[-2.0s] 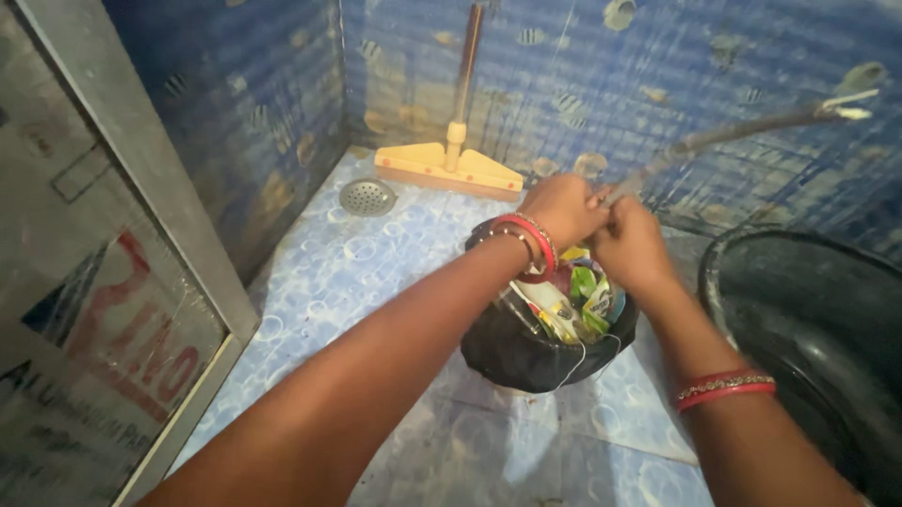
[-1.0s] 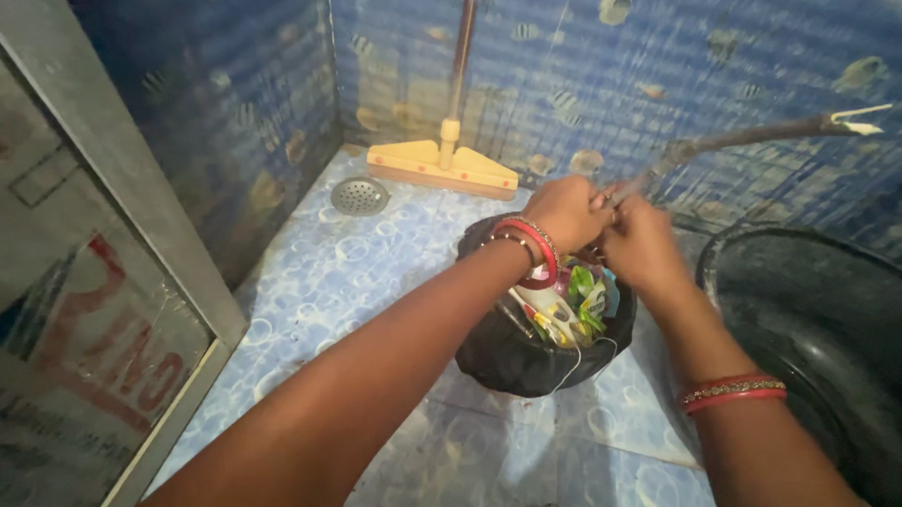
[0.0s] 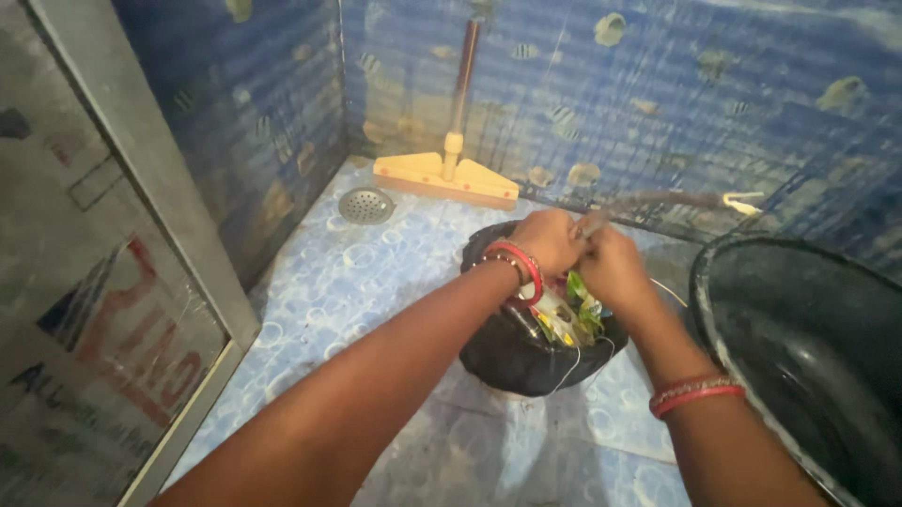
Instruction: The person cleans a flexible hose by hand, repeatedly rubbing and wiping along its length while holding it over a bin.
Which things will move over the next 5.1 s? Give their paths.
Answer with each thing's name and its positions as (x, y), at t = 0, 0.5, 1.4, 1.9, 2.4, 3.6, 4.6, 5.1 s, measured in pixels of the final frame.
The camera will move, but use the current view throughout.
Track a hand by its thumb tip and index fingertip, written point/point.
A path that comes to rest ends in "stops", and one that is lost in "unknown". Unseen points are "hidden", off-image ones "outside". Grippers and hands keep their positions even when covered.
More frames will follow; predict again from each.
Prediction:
long curved grey-brown stick (hose-like): (634, 201) (698, 136) (710, 142) (692, 171) (659, 191) (678, 198) (692, 178) (683, 200)
left hand: (590, 244)/(570, 247) (635, 200)/(628, 170) (663, 205)/(647, 196) (638, 235)/(622, 228) (613, 257)/(600, 247) (623, 251)/(611, 235) (626, 222)/(616, 213) (610, 243)/(591, 236)
right hand: (581, 250)/(580, 241) (620, 198)/(620, 179) (648, 208)/(655, 192) (622, 237)/(625, 224) (604, 259)/(610, 247) (614, 250)/(612, 243) (612, 227)/(617, 216) (602, 246)/(600, 236)

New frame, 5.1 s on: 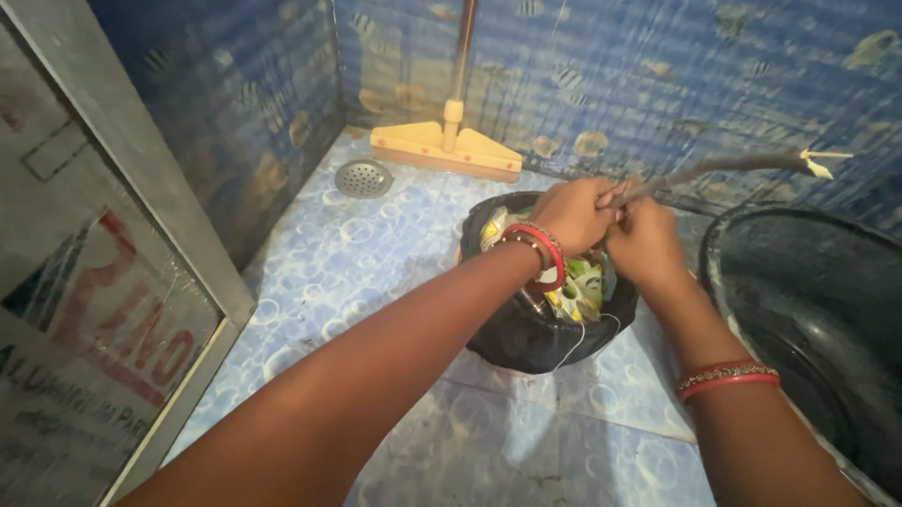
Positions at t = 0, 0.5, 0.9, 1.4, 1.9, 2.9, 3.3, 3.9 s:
long curved grey-brown stick (hose-like): (698, 169) (687, 169) (721, 117) (692, 151) (688, 182) (671, 131) (686, 161) (725, 97)
left hand: (619, 216)/(599, 208) (615, 212)/(606, 200) (635, 172)/(636, 131) (608, 202)/(620, 183) (605, 217)/(614, 205) (603, 184)/(598, 169) (601, 197)/(603, 181) (587, 195)/(596, 168)
right hand: (609, 218)/(607, 209) (606, 212)/(610, 200) (611, 180)/(616, 166) (592, 203)/(585, 199) (596, 223)/(600, 215) (588, 190)/(595, 182) (586, 205)/(605, 208) (583, 187)/(583, 175)

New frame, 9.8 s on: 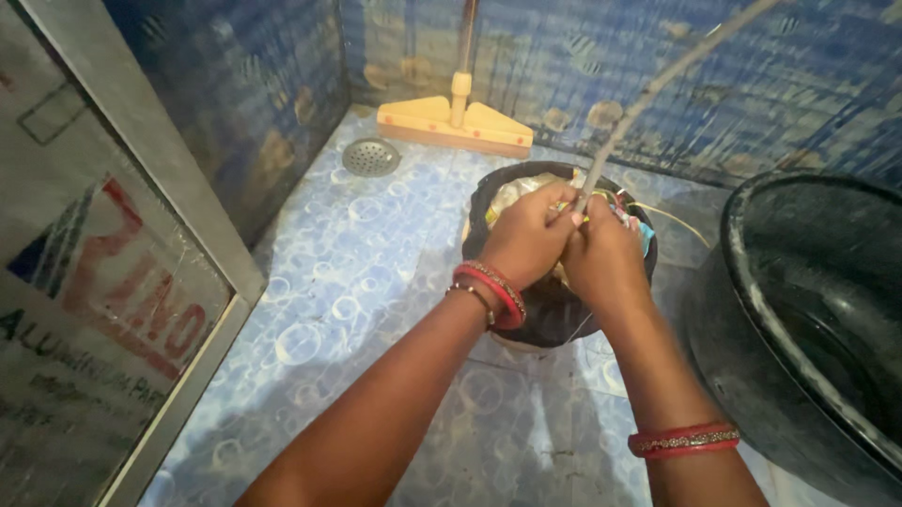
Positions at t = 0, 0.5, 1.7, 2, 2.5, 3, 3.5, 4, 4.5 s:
long curved grey-brown stick (hose-like): (637, 108) (667, 78) (689, 76) (671, 80) (657, 90) (648, 91) (700, 57) (687, 75) (680, 81)
left hand: (576, 218)/(575, 204) (610, 171)/(613, 140) (646, 162)/(652, 127) (622, 178)/(626, 143) (625, 170)/(628, 140) (603, 192)/(605, 165) (639, 166)/(641, 135) (611, 186)/(614, 158) (598, 191)/(602, 164)
right hand: (571, 222)/(579, 212) (597, 175)/(602, 157) (637, 159)/(641, 139) (615, 181)/(624, 164) (616, 175)/(620, 156) (599, 199)/(602, 178) (631, 167)/(634, 148) (607, 185)/(611, 168) (593, 189)/(595, 178)

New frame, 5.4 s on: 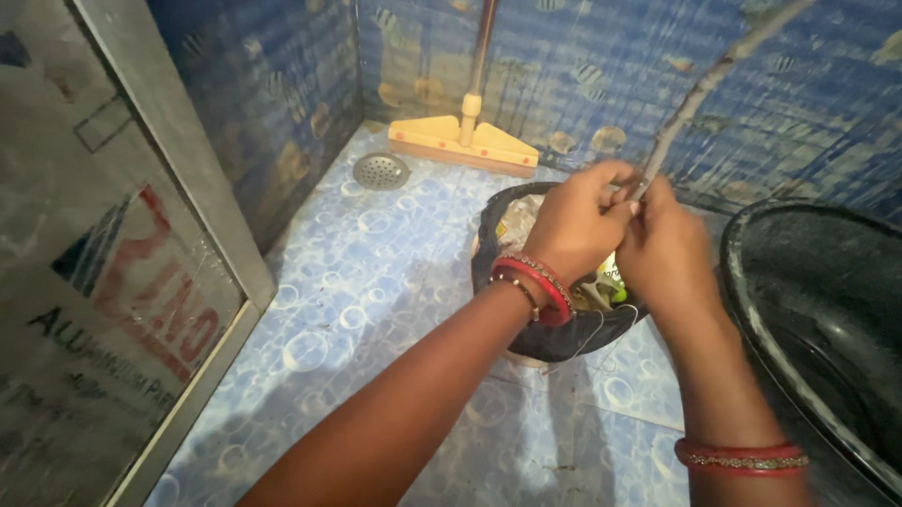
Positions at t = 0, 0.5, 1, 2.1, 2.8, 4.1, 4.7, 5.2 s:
long curved grey-brown stick (hose-like): (691, 103) (678, 116) (668, 114) (669, 111) (686, 77) (666, 107) (686, 67) (676, 80)
left hand: (634, 202)/(637, 172) (617, 219)/(622, 195) (609, 225)/(612, 202) (606, 215)/(609, 190) (619, 183)/(623, 150) (572, 208)/(574, 186) (597, 177)/(601, 145) (602, 166)/(609, 140)
right hand: (631, 206)/(636, 187) (614, 221)/(617, 206) (607, 230)/(610, 212) (601, 214)/(603, 201) (611, 184)/(616, 164) (570, 211)/(573, 191) (590, 176)/(592, 151) (600, 160)/(603, 146)

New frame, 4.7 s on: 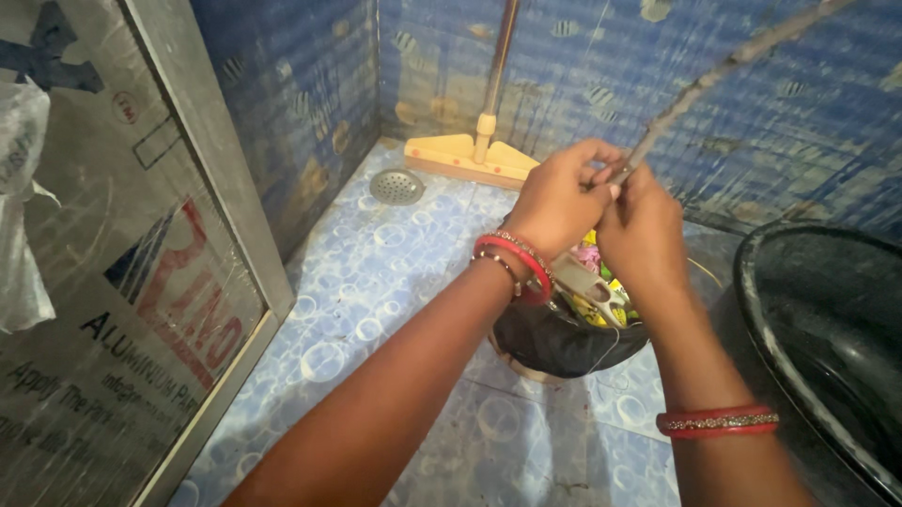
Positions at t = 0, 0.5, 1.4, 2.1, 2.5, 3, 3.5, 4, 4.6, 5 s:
long curved grey-brown stick (hose-like): (698, 89) (688, 101) (689, 116) (693, 169) (722, 132) (723, 122) (701, 143) (746, 149) (747, 118) (710, 122)
left hand: (611, 192)/(615, 162) (615, 182)/(623, 157) (602, 194)/(612, 171) (590, 224)/(600, 207) (617, 194)/(631, 166) (615, 192)/(625, 172) (591, 217)/(599, 199) (635, 197)/(646, 174) (637, 182)/(645, 169) (615, 197)/(619, 182)
right hand: (604, 191)/(606, 168) (614, 176)/(616, 162) (603, 189)/(604, 173) (593, 229)/(595, 216) (613, 196)/(615, 185) (611, 190)/(614, 182) (594, 218)/(594, 204) (627, 197)/(623, 194) (626, 185)/(625, 176) (608, 200)/(615, 186)

